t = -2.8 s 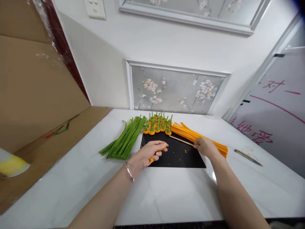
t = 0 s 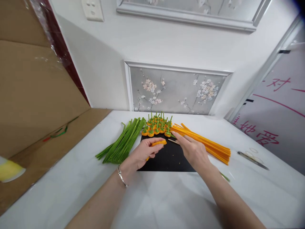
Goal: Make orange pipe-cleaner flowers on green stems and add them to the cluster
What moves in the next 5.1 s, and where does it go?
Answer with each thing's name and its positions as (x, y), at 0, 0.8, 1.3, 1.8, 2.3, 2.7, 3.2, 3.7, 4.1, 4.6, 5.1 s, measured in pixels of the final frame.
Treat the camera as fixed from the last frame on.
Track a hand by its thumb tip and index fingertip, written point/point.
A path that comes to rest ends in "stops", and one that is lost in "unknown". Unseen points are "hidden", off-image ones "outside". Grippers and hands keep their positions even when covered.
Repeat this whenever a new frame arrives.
coiled orange pipe cleaner: (156, 144) (157, 142) (159, 145) (162, 148) (164, 142) (164, 145) (164, 144) (164, 145) (163, 143) (166, 147) (169, 143)
green pipe cleaner: (223, 176) (203, 144) (202, 143) (198, 146) (188, 144) (184, 145) (181, 145) (180, 143) (179, 144) (180, 146) (184, 144)
left hand: (165, 145)/(165, 141) (164, 145)/(164, 140) (164, 147)/(167, 144) (167, 151)/(170, 146) (164, 146)/(166, 140) (164, 147)/(168, 144) (165, 146)/(166, 144) (165, 146)/(166, 145) (163, 145)/(164, 138) (164, 148)/(169, 145) (165, 146)/(165, 140)
right hand: (180, 140)/(173, 133) (182, 140)/(176, 141) (182, 141)/(177, 141) (175, 145)/(170, 144) (181, 142)/(175, 141) (178, 145)/(173, 141) (178, 146)/(173, 141) (182, 143)/(177, 142) (181, 144)/(175, 143) (179, 146)/(173, 144) (183, 144)/(178, 142)

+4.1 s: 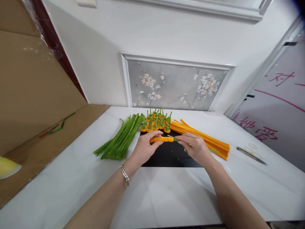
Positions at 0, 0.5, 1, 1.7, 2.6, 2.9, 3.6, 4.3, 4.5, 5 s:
coiled orange pipe cleaner: (162, 139) (164, 143) (168, 139) (165, 141) (165, 145) (170, 137) (171, 137) (171, 137) (167, 143) (165, 143)
green pipe cleaner: (178, 141) (179, 142) (183, 140) (180, 141) (178, 141) (185, 136) (186, 134) (185, 135) (181, 139) (179, 141)
left hand: (162, 142)/(163, 134) (163, 144)/(168, 142) (164, 142)/(164, 136) (167, 144)/(167, 139) (169, 149)/(172, 143) (163, 142)/(161, 134) (164, 141)/(164, 137) (165, 143)/(165, 137) (167, 147)/(168, 142) (166, 146)/(167, 146)
right hand: (180, 140)/(174, 139) (178, 142)/(172, 140) (182, 140)/(177, 138) (178, 141)/(175, 136) (181, 140)/(178, 141) (188, 136)/(184, 137) (190, 134)/(186, 136) (187, 136)/(183, 137) (183, 139)/(180, 140) (180, 140)/(177, 141)

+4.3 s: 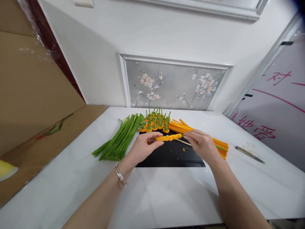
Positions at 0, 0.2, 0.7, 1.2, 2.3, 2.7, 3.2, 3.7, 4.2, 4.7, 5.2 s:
coiled orange pipe cleaner: (169, 137) (165, 143) (164, 143) (164, 144) (164, 145) (166, 141) (164, 133) (162, 132) (162, 135) (160, 133) (160, 134)
green pipe cleaner: (184, 135) (180, 140) (177, 141) (176, 144) (149, 155) (153, 149) (176, 137) (173, 135) (173, 152) (170, 136) (170, 134)
left hand: (164, 143)/(164, 137) (165, 147)/(167, 142) (164, 147)/(166, 146) (161, 146)/(165, 146) (153, 131)/(162, 139) (159, 142)/(165, 141) (160, 145)/(162, 135) (166, 146)/(162, 131) (164, 141)/(166, 132) (158, 134)/(161, 129) (160, 134)/(160, 130)
right hand: (185, 136)/(181, 137) (182, 139)/(178, 140) (179, 140)/(175, 142) (174, 146)/(172, 138) (177, 141)/(174, 142) (182, 137)/(177, 134) (183, 142)/(174, 144) (175, 146)/(167, 143) (180, 140)/(174, 139) (174, 141)/(166, 142) (172, 141)/(170, 140)

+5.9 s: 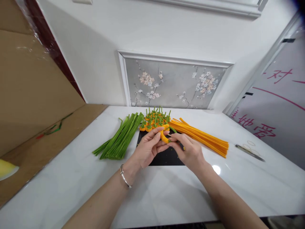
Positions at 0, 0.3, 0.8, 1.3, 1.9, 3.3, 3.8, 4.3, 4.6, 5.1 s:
coiled orange pipe cleaner: (163, 132) (161, 133) (162, 132) (161, 130) (163, 130) (165, 133) (166, 138) (166, 139) (167, 138) (169, 139)
green pipe cleaner: (173, 130) (172, 130) (173, 128) (173, 128) (174, 129) (176, 132) (171, 136) (178, 147) (173, 146) (173, 147)
left hand: (162, 135)/(163, 130) (162, 135)/(160, 130) (164, 137)/(161, 130) (163, 135)/(158, 129) (166, 138)/(162, 132) (159, 132)/(161, 126) (167, 142)/(166, 134) (166, 146)/(168, 134) (167, 142)/(168, 136) (167, 140)/(169, 139)
right hand: (172, 142)/(169, 138) (174, 142)/(168, 138) (174, 142)/(171, 134) (175, 143)/(172, 133) (170, 144)/(165, 135) (175, 146)/(172, 147) (175, 149)/(172, 151) (178, 142)/(177, 147) (179, 140)/(178, 143) (179, 138)/(179, 137)

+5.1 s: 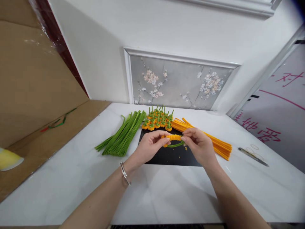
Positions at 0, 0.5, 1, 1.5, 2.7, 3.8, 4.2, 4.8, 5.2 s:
coiled orange pipe cleaner: (173, 137) (171, 138) (173, 138) (175, 140) (176, 147) (174, 150) (172, 159) (166, 149) (166, 147)
green pipe cleaner: (176, 146) (175, 145) (176, 145) (176, 146) (170, 156) (166, 160) (166, 159) (170, 143) (173, 142)
left hand: (170, 139)/(173, 137) (170, 139)/(173, 137) (172, 142)/(172, 135) (173, 143)/(172, 142) (172, 142)/(177, 145) (176, 142)/(175, 149) (179, 151)/(179, 157) (176, 157)/(173, 149) (174, 154)/(172, 152)
right hand: (182, 137)/(183, 136) (184, 138)/(180, 142) (184, 139)/(183, 140) (184, 139)/(177, 140) (177, 140)/(175, 141) (177, 140)/(176, 144) (183, 136)/(182, 139) (175, 143)/(171, 142) (180, 139)/(177, 142)

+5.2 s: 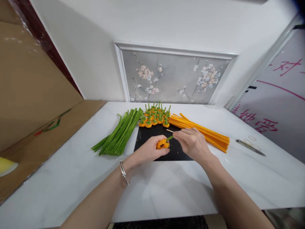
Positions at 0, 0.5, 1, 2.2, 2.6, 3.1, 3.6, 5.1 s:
coiled orange pipe cleaner: (163, 144) (162, 140) (167, 140) (163, 136) (165, 138) (170, 136) (163, 143) (166, 137)
green pipe cleaner: (169, 139) (171, 137) (173, 139) (172, 136) (158, 142) (161, 141) (173, 141) (160, 146)
left hand: (170, 150)/(169, 149) (171, 147)/(166, 147) (170, 141)/(171, 135) (169, 141)/(169, 132) (171, 145)/(172, 132) (168, 150)/(169, 127) (172, 151)/(174, 141) (164, 133)/(172, 128)
right hand: (177, 135)/(173, 138) (176, 138)/(171, 135) (175, 138)/(172, 140) (174, 140)/(168, 134) (173, 137)/(168, 138) (176, 134)/(173, 135) (170, 141)/(169, 143) (172, 136)/(176, 142)

